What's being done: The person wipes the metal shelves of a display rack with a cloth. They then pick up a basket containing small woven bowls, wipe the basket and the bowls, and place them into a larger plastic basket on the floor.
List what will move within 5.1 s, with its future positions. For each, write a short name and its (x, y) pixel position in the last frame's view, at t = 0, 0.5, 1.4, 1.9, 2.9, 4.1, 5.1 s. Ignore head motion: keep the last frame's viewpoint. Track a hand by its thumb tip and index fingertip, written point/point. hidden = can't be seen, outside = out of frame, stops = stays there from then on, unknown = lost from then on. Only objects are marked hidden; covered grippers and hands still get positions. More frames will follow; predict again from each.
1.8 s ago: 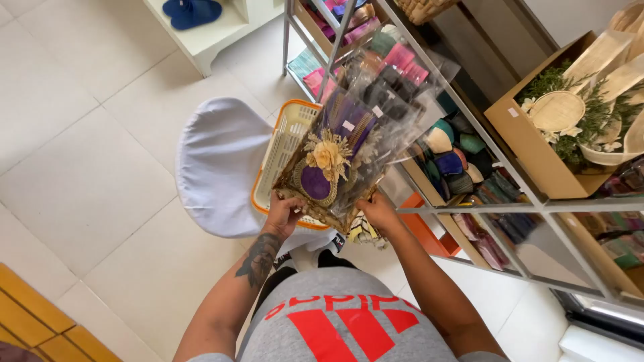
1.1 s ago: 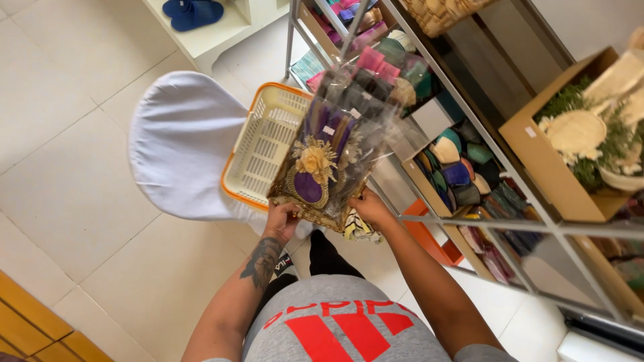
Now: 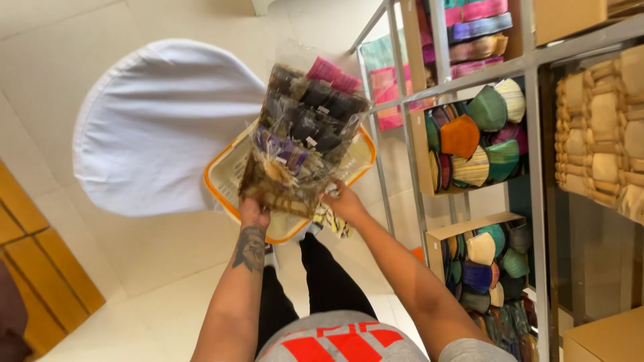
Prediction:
woven basket of wrapped purple ribbon medals: (300, 141) (302, 142) (315, 133) stops
yellow and white striped cloth: (332, 218) (337, 208) (450, 333) outside (635, 246) outside outside
left hand: (255, 186)/(253, 179) (278, 200)/(274, 192) (436, 336)/(449, 298) outside (589, 253)/(625, 246) outside outside
right hand: (319, 196)/(334, 179) (348, 193)/(344, 188) (483, 340)/(492, 330) outside (579, 269)/(622, 255) (632, 236)/outside (595, 221)/outside

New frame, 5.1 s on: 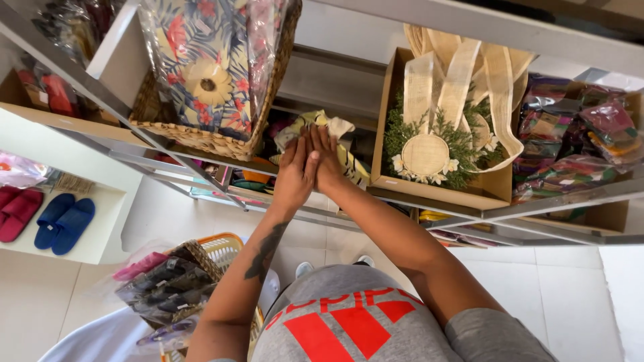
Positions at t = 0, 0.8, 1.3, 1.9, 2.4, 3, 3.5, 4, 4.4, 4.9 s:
yellow and white striped cloth: (320, 136) (318, 131) (309, 120) (306, 117) (340, 93) (293, 209) (256, 241) (161, 315) (198, 271) (225, 295)
left hand: (316, 153)/(304, 137) (319, 145)/(295, 132) (315, 152)/(290, 137) (301, 145)/(279, 132) (305, 154)/(282, 135) (274, 212)/(277, 194) (258, 229)/(271, 218) (157, 325)/(171, 305) outside (164, 358)/(153, 346)
right hand: (297, 162)/(303, 130) (305, 157)/(301, 127) (300, 149)/(301, 118) (301, 148)/(300, 132) (338, 118)/(328, 81) (302, 227)/(281, 206) (268, 273)/(255, 253) (173, 317)/(153, 302) (194, 257)/(185, 250) (211, 291)/(213, 286)

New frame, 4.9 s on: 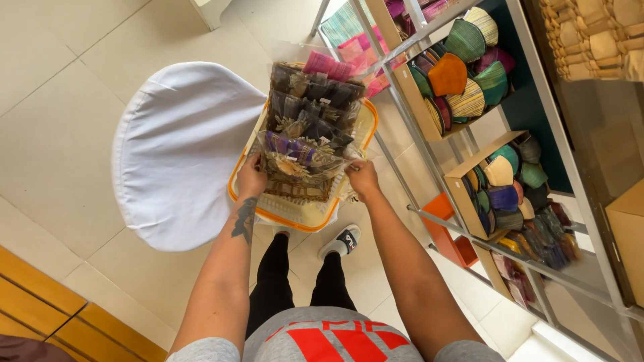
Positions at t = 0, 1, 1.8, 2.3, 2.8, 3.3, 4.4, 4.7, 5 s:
woven basket of wrapped purple ribbon medals: (308, 131) (396, 197) outside outside outside outside outside outside outside
yellow and white striped cloth: (351, 183) (403, 274) (631, 331) outside outside outside outside outside outside
left hand: (261, 172)/(259, 151) (325, 212)/(335, 191) (627, 213)/(635, 200) outside outside outside outside outside outside
right hand: (346, 168)/(348, 165) (409, 257)/(431, 236) outside outside outside outside outside outside outside

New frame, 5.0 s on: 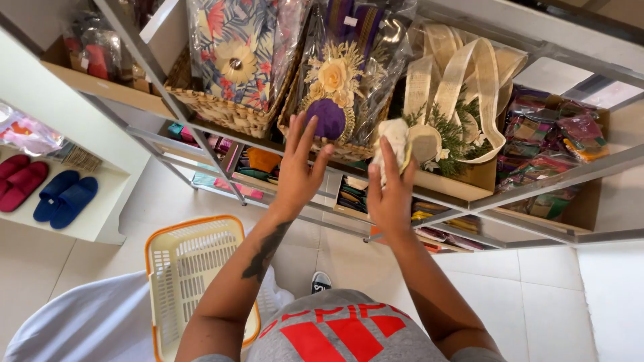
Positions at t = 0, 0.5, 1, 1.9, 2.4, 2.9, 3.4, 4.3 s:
yellow and white striped cloth: (393, 146) (285, 181) (257, 194) (446, 201) (453, 210) (450, 151) (461, 137) (270, 183)
cardboard box of cream ribbon medals with greenery: (450, 123) (450, 123) (450, 123) (453, 128) (452, 139) (455, 136) (444, 140) (425, 138)
left hand: (331, 148)/(315, 117) (237, 179)/(272, 164) (247, 199)/(270, 186) (418, 198)/(426, 169) (418, 191)/(425, 170) (420, 190)/(425, 178) (412, 188)/(420, 173) (250, 160)/(283, 146)
right hand: (366, 166)/(379, 141) (296, 193)/(299, 166) (260, 216)/(254, 193) (452, 200)/(473, 171) (460, 207)/(466, 190) (462, 166)/(452, 150) (469, 147)/(473, 127) (294, 198)/(275, 175)

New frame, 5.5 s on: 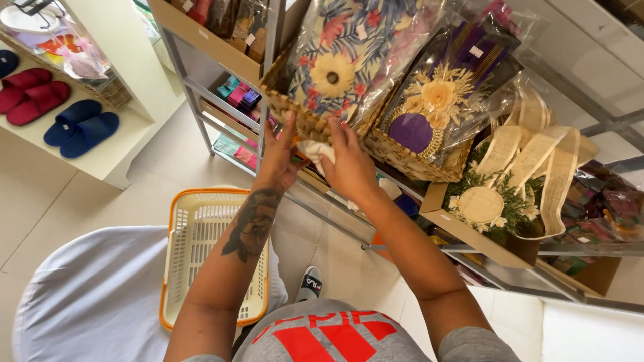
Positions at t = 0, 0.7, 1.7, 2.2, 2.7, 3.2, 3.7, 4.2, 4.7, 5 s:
yellow and white striped cloth: (320, 155) (320, 156) (312, 56) (371, 27) (353, 77) (330, 192) (341, 156) (350, 181) (354, 201) (354, 194)
woven basket of wrapped floral fabric items: (332, 70) (305, 113) (311, 119) (313, 123) (316, 124) (324, 101) (341, 72) (340, 84) (326, 106) (332, 94)
left hand: (292, 113)/(275, 111) (276, 159)/(236, 147) (277, 161)/(233, 157) (278, 158)/(235, 150) (282, 156)/(240, 151) (293, 130)/(256, 127) (311, 106)/(265, 108) (306, 113)/(275, 99) (294, 148)/(264, 131) (302, 129)/(275, 118)
right hand: (323, 159)/(334, 116) (322, 177)/(315, 147) (335, 87)/(315, 66) (391, 62)/(379, 37) (371, 97)/(357, 73) (331, 193)/(335, 165) (350, 146)/(352, 133) (362, 157)/(365, 133) (358, 167)/(351, 157) (358, 158)/(350, 148)

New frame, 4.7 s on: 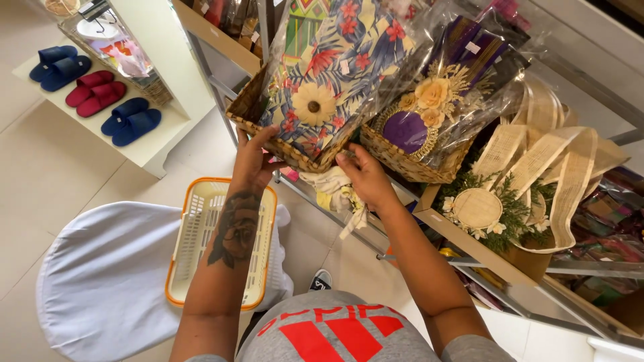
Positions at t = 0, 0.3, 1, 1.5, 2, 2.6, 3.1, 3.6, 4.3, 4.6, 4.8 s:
woven basket of wrapped purple ribbon medals: (435, 103) (435, 103) (435, 103) (435, 103) (435, 103) (440, 107) (434, 112) (435, 116) (428, 120) stops
yellow and white striped cloth: (334, 191) (335, 184) (327, 173) (352, 179) (350, 197) (381, 159) (368, 162) (383, 174) (305, 173) (300, 151) (334, 152)
woven basket of wrapped floral fabric items: (314, 96) (320, 84) (341, 67) (344, 64) (350, 59) (350, 61) (351, 63) (347, 77) stops
left hand: (275, 131)/(253, 115) (283, 113)/(264, 104) (302, 85)/(277, 80) (308, 94)/(284, 98) (312, 90)/(289, 100) (324, 98)/(312, 105) (330, 102)/(315, 109) (370, 128)/(379, 138) (297, 167)/(309, 171) (260, 158)/(285, 162) (257, 169)/(275, 171)
right hand: (340, 156)/(337, 147) (340, 148)/(336, 139) (339, 137)/(340, 128) (379, 158)/(361, 159) (362, 190)/(364, 170) (387, 174)/(405, 142) (379, 177)/(394, 145) (394, 187)/(399, 169) (315, 185)/(317, 168) (311, 169)/(302, 153) (341, 171)/(334, 154)

